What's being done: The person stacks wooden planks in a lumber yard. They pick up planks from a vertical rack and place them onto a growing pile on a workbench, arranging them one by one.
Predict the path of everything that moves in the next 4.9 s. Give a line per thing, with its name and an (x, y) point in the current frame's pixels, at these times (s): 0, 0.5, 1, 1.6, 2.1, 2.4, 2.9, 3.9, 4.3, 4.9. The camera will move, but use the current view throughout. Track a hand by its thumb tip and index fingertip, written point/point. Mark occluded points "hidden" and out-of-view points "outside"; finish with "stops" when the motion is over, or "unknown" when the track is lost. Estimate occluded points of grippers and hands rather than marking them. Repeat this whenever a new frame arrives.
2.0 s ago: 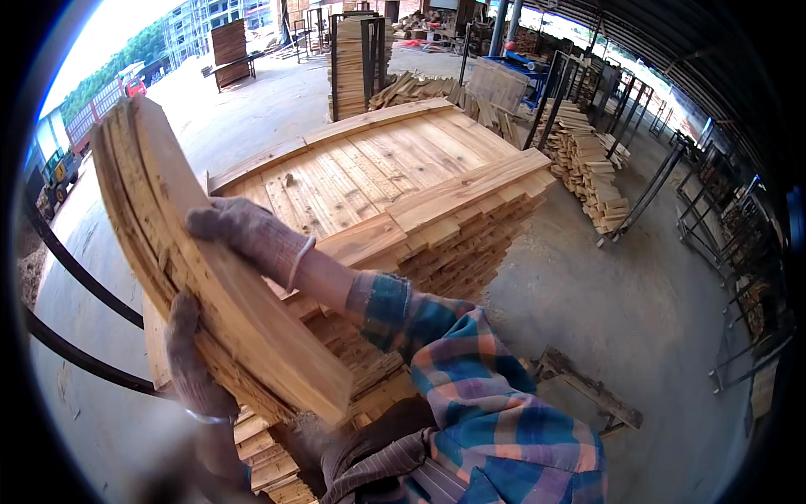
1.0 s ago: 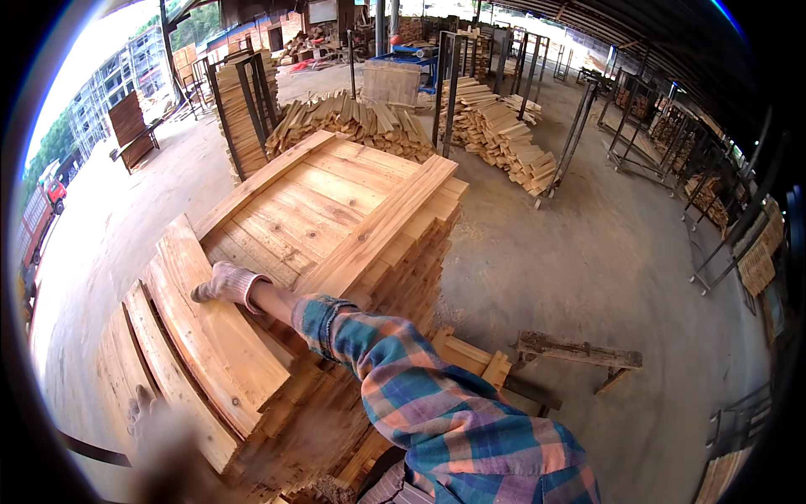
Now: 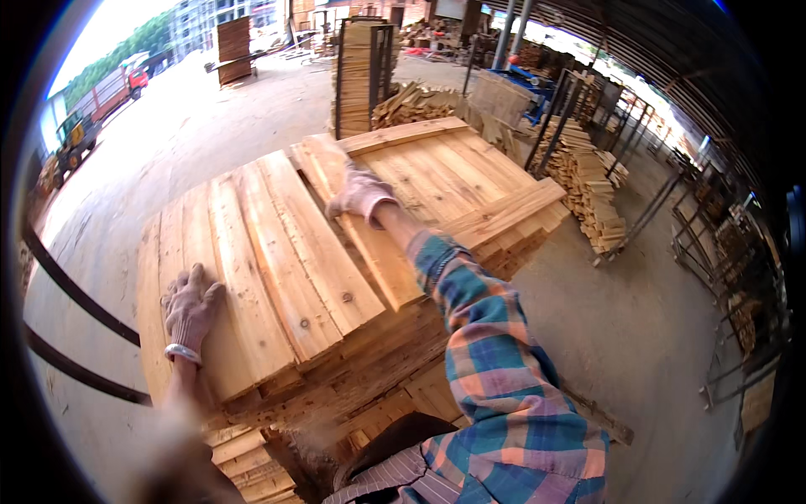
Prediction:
bundle of wooden planks: (296, 252) (316, 245) (318, 193) stops
bundle of rough wooden planks: hidden hidden (237, 499) (237, 499) (241, 484) stops
left hand: (219, 291)/(198, 270) (226, 287)/(200, 269) (180, 336)/(170, 314) (313, 499)/(320, 497) (290, 479)/(298, 478) (281, 480)/(286, 482) (283, 478)/(285, 484) (280, 477)/(280, 480) (273, 481)/(280, 486) (269, 477)/(281, 485)
right hand: (334, 213)/(357, 160) (362, 193)/(375, 169) (371, 347)/(337, 350) (289, 440)/(300, 442) (279, 454)/(283, 446) (281, 468)/(288, 465) (273, 466)/(266, 460) (274, 459)/(282, 458) (270, 475)/(268, 465) (264, 470)/(250, 465)

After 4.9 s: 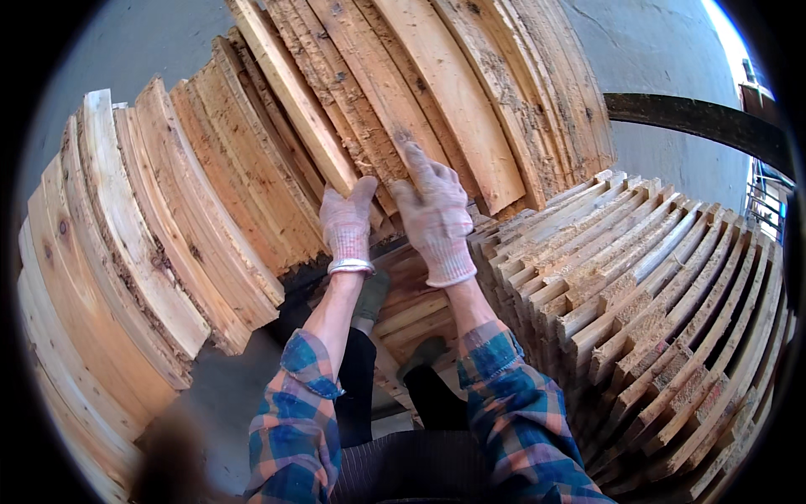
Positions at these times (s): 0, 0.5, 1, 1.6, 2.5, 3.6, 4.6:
bundle of rough wooden planks: (340, 101) (339, 80) (343, 96) (350, 95) (372, 279) hidden outside
left hand: (371, 178)/(344, 190) (388, 180)/(362, 179) (393, 182)/(360, 178) (320, 143)/(344, 138) (284, 274)/(340, 264) unknown
right hand: (402, 186)/(414, 145) (408, 177)/(438, 134) (434, 198)/(442, 175) (459, 141)/(467, 142) (434, 244)/(404, 243) unknown

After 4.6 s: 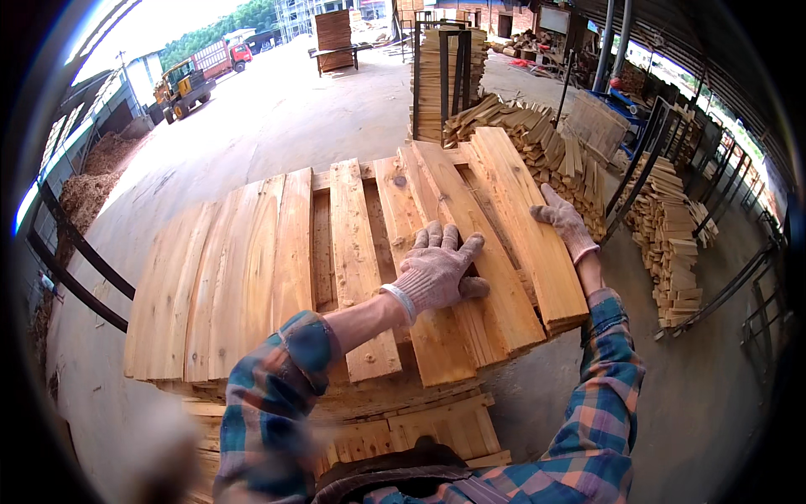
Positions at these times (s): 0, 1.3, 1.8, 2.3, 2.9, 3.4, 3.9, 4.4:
bundle of rough wooden planks: (453, 246) (419, 255) (419, 260) (426, 256) stops
narrow wooden plank: (529, 227) (504, 214) (513, 214) (534, 210) (529, 212) (537, 202) (521, 197) (396, 412)
left hand: (477, 283)/(475, 235) (280, 268)/(260, 254) (274, 271)/(257, 253) (275, 271)/(257, 251) (177, 252)/(159, 246) (140, 299)/(138, 317) (135, 299)/(134, 313) (147, 290)/(137, 285)
right hand: (531, 210)/(544, 187) (502, 207)/(505, 185) (500, 220)/(518, 169) (525, 209)/(534, 180) (521, 221)/(541, 181) (537, 207)/(549, 186) (517, 212)/(531, 161) (424, 406)/(390, 403)

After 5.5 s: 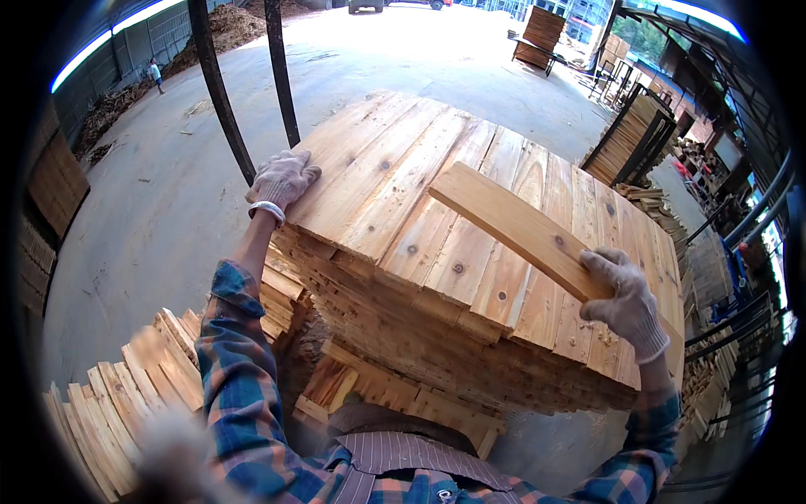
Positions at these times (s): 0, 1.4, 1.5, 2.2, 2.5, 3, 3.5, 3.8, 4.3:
narrow wooden plank: (529, 233) (470, 127) stops
bundle of smooth wooden planks: hidden (168, 261) (168, 261) (168, 261) (258, 278) (246, 289) (266, 305) (243, 304) (205, 228)
left hand: (317, 170)/(303, 157) (257, 224)/(253, 211) (254, 252)/(252, 240) (260, 335)/(261, 339) (277, 294)/(274, 301) (255, 314)/(260, 315) (265, 350)/(277, 356) (240, 343)/(259, 354) (212, 303)/(224, 294)
right hand: (585, 312)/(587, 254) (195, 119)/(199, 96) (173, 145)/(179, 119) (323, 300)/(324, 308) (312, 291)/(313, 300) (280, 318)/(290, 312) (283, 322)/(286, 335) (267, 341)/(274, 351) (218, 301)/(242, 231)

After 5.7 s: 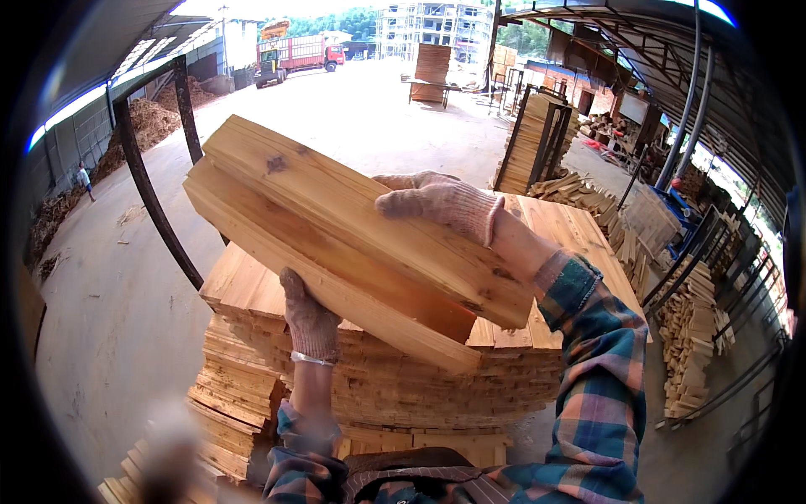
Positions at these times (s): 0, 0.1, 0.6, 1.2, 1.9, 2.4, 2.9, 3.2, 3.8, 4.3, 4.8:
narrow wooden plank: (374, 181) (374, 181) (374, 181) (374, 181) (374, 181) (374, 181) (366, 194) (361, 190) (365, 189) (355, 185) (376, 179)
bundle of smooth wooden planks: (353, 246) (309, 290) (216, 374) (212, 391) (281, 291) (327, 271) (306, 285) stops
knotted wooden plank: (371, 220) (385, 229) (391, 249) (285, 289) (396, 311) stops
wooden plank: hidden hidden (391, 262) (391, 260) (418, 259) (555, 234) (528, 205) (524, 201) (541, 202) (533, 200) (533, 200)
knotted wooden plank: hidden hidden hidden (389, 273) (412, 270) (448, 279) stops
left hand: (279, 272)/(296, 251) (280, 295)/(271, 277) (198, 396)/(187, 384) (173, 403)/(174, 387) (224, 258)/(240, 251) (318, 216)/(320, 225) (408, 213)/(405, 176) (410, 203)/(406, 174) (409, 200)/(413, 175) (407, 197)/(406, 170) (327, 174)/(291, 131)
right hand: (380, 203)/(380, 194) (406, 221)/(403, 214) (424, 275)/(421, 227) (304, 321)/(305, 273) (383, 277)/(386, 231) (538, 246)/(530, 217) (526, 225)/(510, 202) (527, 221)/(506, 199) (523, 220)/(507, 199) (596, 254)/(609, 263) (530, 232)/(530, 210)

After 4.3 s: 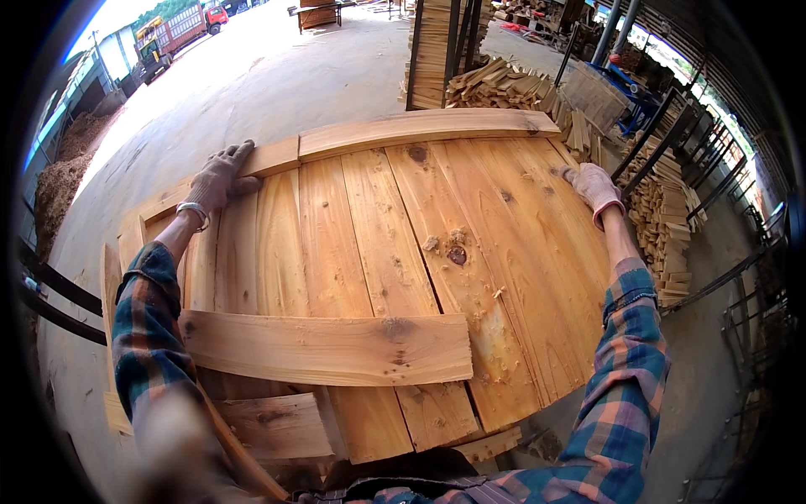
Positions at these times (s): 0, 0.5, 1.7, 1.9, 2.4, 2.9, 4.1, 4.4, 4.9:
narrow wooden plank: (214, 180) (236, 159) stops
bundle of smooth wooden planks: (201, 365) (201, 365) (179, 296) (185, 292) (169, 275) (157, 278) (165, 316) (167, 313) (165, 309)
knotted wooden plank: (321, 349) (321, 349) (258, 345) (401, 308) (518, 386) (518, 384) (288, 468) stops
knotted wooden plank: hidden hidden (183, 305) (183, 305) (183, 305) (183, 305) (183, 305) (182, 305) (160, 345)
left hand: (259, 181)/(250, 142) (115, 259)/(77, 216) (114, 270)/(128, 266) (125, 292)/(120, 268) (144, 302)/(130, 274) (134, 313)/(117, 290) (125, 301)/(126, 284) (120, 306)/(123, 291) (118, 298)/(119, 281)
right hand: (565, 171)/(583, 180) (450, 192)/(445, 145) (226, 264)/(244, 212) (447, 308)/(404, 206) (550, 365)/(485, 340) (524, 362)/(467, 336) (143, 315)/(154, 275) (180, 292)/(203, 236) (162, 337)/(181, 287)

